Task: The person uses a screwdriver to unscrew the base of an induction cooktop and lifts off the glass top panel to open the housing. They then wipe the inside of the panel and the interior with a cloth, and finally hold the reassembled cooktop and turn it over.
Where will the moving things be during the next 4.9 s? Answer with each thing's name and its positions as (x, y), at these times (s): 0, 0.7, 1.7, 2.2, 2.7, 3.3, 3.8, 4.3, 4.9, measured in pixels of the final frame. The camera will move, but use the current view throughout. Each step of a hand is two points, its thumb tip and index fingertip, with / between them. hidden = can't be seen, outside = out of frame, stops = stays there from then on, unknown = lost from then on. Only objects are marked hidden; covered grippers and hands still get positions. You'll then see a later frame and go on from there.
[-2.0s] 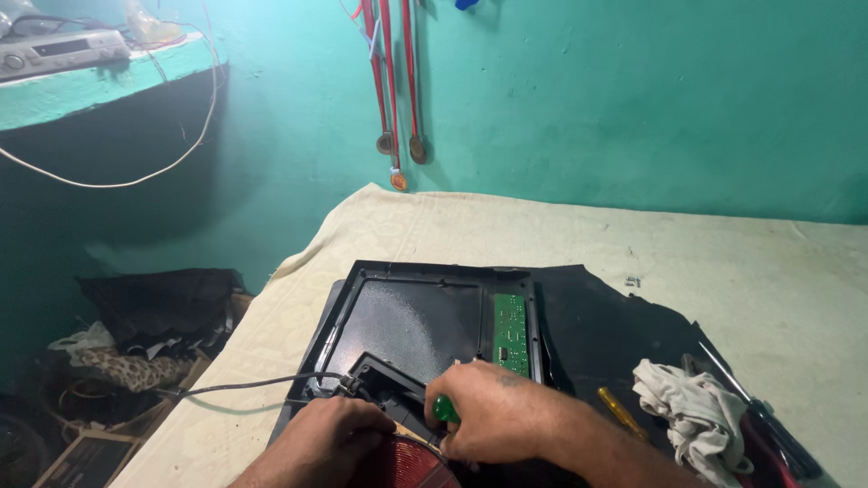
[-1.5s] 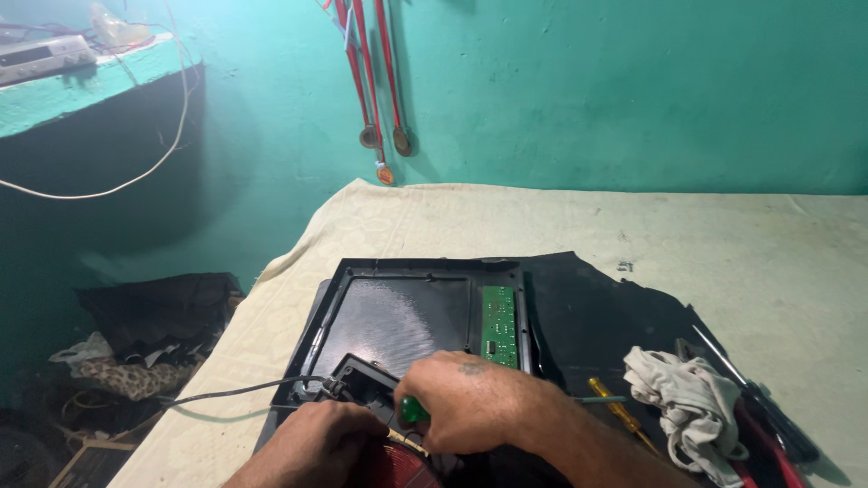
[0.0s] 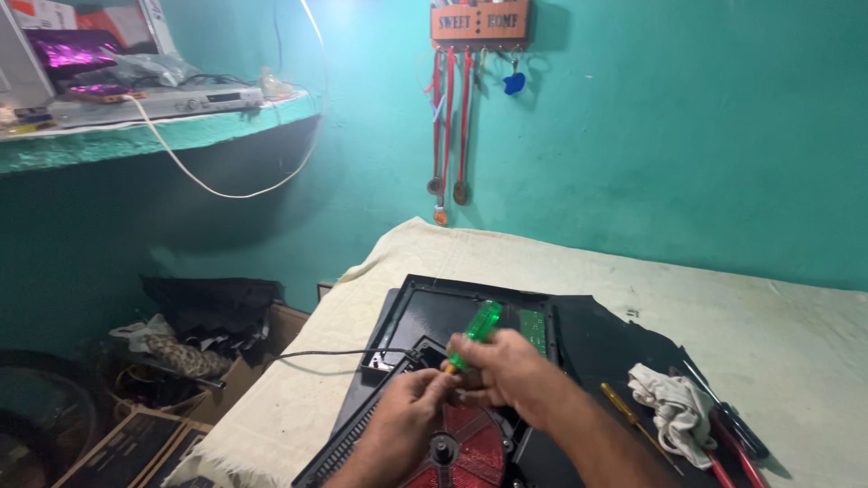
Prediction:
green-handled screwdriver: (458, 358) (484, 358) (477, 363) (483, 368) (497, 392) (495, 399) (487, 375) (461, 352) (590, 348)
black cooktop base with copper coil: (458, 445) (458, 445) (458, 445) (458, 445) (454, 427) (449, 410) stops
left hand: (448, 376)/(463, 393) (466, 406)/(479, 428) (463, 398)/(459, 405) (471, 389)/(482, 410) (481, 411)/(487, 433) (481, 418)/(493, 436) (509, 449)/(510, 466) (464, 390)/(474, 414) (486, 423)/(488, 416)
right hand: (463, 333)/(455, 351) (499, 289)/(488, 291) (481, 321)/(517, 295) (519, 325)/(525, 311) unknown

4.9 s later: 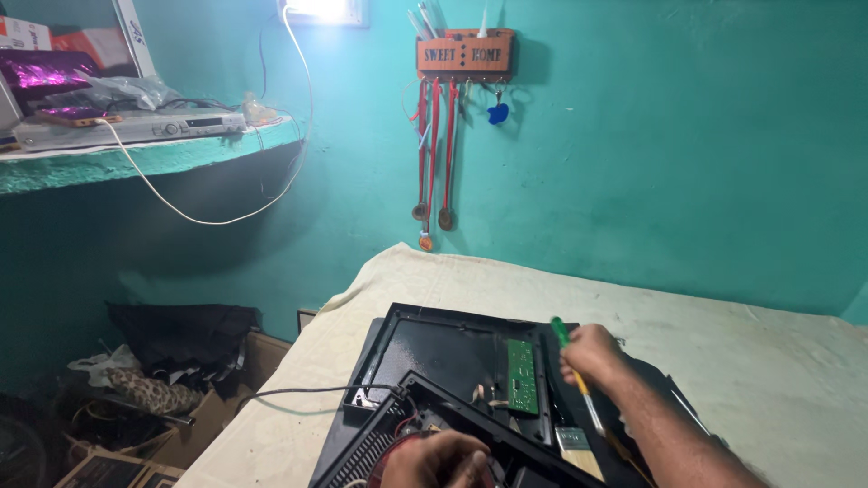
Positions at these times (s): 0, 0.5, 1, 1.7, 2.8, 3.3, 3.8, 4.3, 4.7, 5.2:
green-handled screwdriver: (578, 377) (591, 390) (573, 361) stops
black cooktop glass top panel with green circuit board: (458, 363) (458, 363) (458, 363) (454, 366) (467, 354) (473, 339) (491, 335) (507, 317) (514, 318) (516, 319)
left hand: (475, 461)/(476, 452) (464, 470)/(463, 462) (461, 351)/(466, 356) (372, 348)/(369, 342) (426, 366)/(412, 370) (419, 371)/(407, 370) (414, 381)/(405, 383) (419, 347)/(420, 344) (454, 343)/(461, 335) (460, 347)/(461, 345)
right hand: (561, 346)/(559, 342) (576, 365)/(578, 352) (536, 370)/(545, 368) (547, 375)/(550, 384) (546, 357)/(542, 355) (558, 342)/(548, 345) (579, 348)/(574, 355) (597, 325)/(602, 323) (601, 342)/(605, 337) (603, 346)/(606, 340)

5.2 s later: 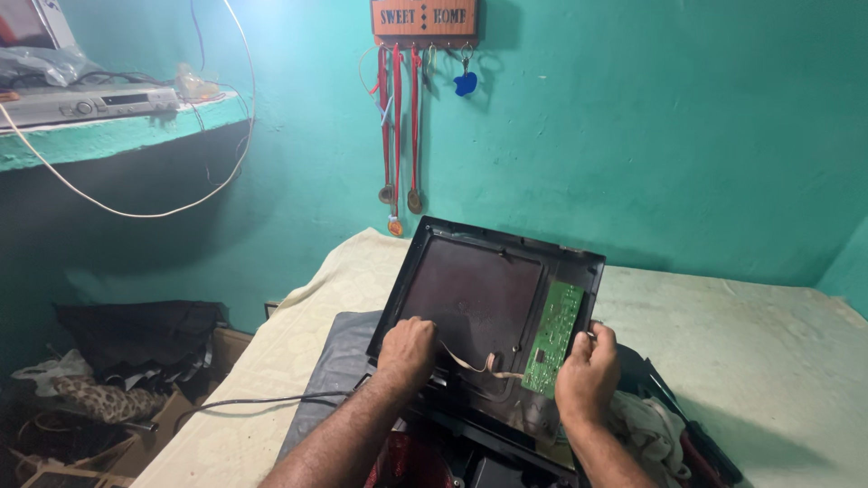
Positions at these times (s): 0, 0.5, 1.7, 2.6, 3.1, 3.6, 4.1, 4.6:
black cooktop glass top panel with green circuit board: (486, 312) (502, 274) (355, 470) (397, 456) (379, 455) (390, 455) (409, 456) (427, 458)
white cloth rag: (651, 431) (651, 431) (628, 419) (366, 412) (351, 461) (271, 479) outside (307, 405)
left hand: (432, 339)/(434, 337) (402, 284)/(389, 264) (196, 466)/(246, 457) (269, 461)/(299, 432) (244, 465)/(275, 438) (255, 464)/(292, 439) (257, 457)/(307, 428) (292, 404)/(332, 409)
right hand: (582, 330)/(585, 323) (617, 275)/(607, 266) (610, 393)/(608, 382) (344, 444)/(357, 380) (367, 424)/(360, 394) outside/(255, 464) (279, 422)/(283, 388) (325, 390)/(311, 368)

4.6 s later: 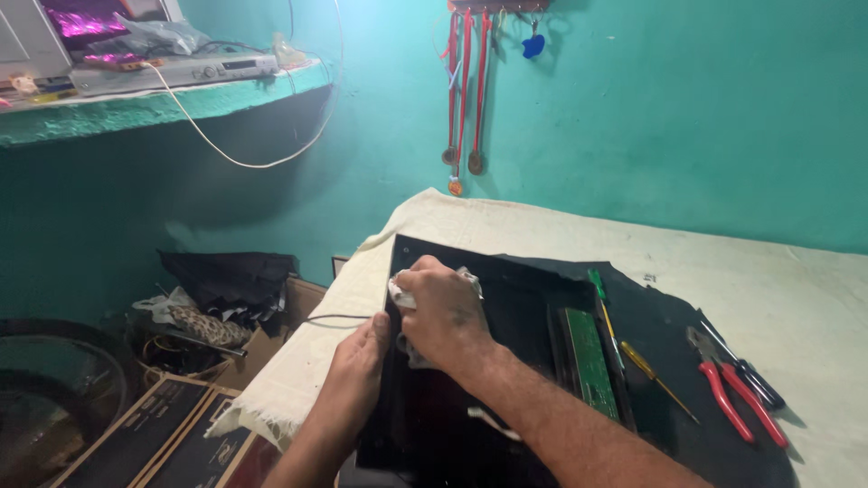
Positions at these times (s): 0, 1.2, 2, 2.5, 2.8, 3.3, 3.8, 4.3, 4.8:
black cooktop glass top panel with green circuit board: (491, 373) (507, 333) (309, 370) (147, 476) outside outside outside outside outside
white cloth rag: (411, 301) (400, 303) (96, 416) outside outside outside outside outside outside
left hand: (381, 319)/(409, 330) (380, 306)/(403, 316) (78, 433)/(102, 387) outside outside outside outside outside outside
right hand: (408, 309)/(396, 291) (410, 287)/(397, 266) (135, 416)/(117, 363) outside outside outside outside outside outside

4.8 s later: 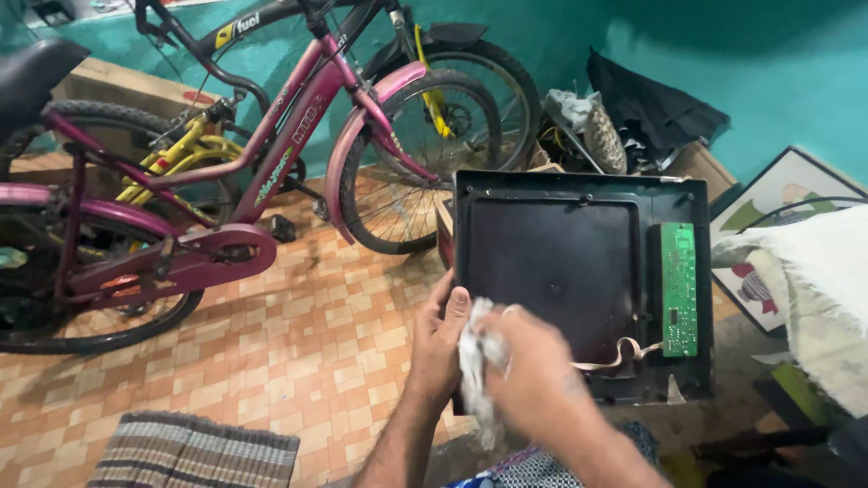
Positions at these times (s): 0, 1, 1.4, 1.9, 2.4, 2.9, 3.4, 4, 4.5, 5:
black cooktop glass top panel with green circuit board: (579, 287) (576, 284) (571, 279) (560, 282) (554, 287) (538, 300) (547, 292) (551, 289) (542, 295) (564, 310)
white cloth rag: (479, 363) (481, 401) (497, 414) (506, 379) (521, 377) (853, 194) (615, 289) (590, 325) (635, 264) (605, 251)
left hand: (461, 292)/(469, 266) (478, 292)/(477, 260) (478, 291)/(476, 257) (475, 302)/(472, 267) (469, 304)/(466, 270) (458, 313)/(452, 279) (471, 298)/(466, 264) (468, 304)/(462, 273) (456, 309)/(444, 273) (473, 326)/(459, 286)
right hand: (495, 349)/(485, 314) (512, 424)/(477, 397) (525, 435)/(507, 395) (522, 406)/(506, 377) (537, 419)/(515, 382) (750, 270)/(761, 228) (626, 291)/(634, 261) (597, 321)/(611, 305) (660, 259)/(672, 231) (602, 244)/(625, 219)

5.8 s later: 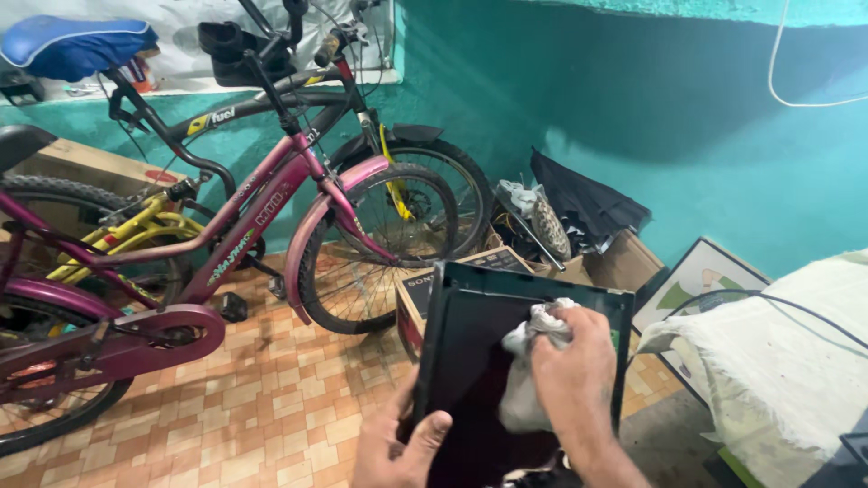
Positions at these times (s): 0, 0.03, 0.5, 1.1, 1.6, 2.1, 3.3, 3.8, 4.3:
black cooktop glass top panel with green circuit board: (518, 386) (517, 385) (531, 389) (520, 407) (518, 401) (513, 404) (531, 396) (549, 403) (525, 394)
white cloth rag: (533, 355) (530, 354) (483, 348) (560, 333) (547, 337) (625, 356) (593, 367) (608, 360) (602, 365)
left hand: (442, 411)/(421, 366) (444, 410)/(421, 366) (449, 410)/(433, 365) (448, 416)/(438, 363) (444, 410)/(435, 360) (439, 415)/(428, 367) (452, 412)/(446, 363) (444, 410)/(440, 365) (423, 397)/(414, 358)
right hand: (536, 340)/(545, 311) (534, 343)/(542, 313) (508, 367)/(501, 318) (584, 343)/(561, 310) (569, 341)/(542, 305) (652, 349)/(636, 326) (598, 352)/(599, 326) (619, 353)/(627, 327) (614, 369)/(613, 334)

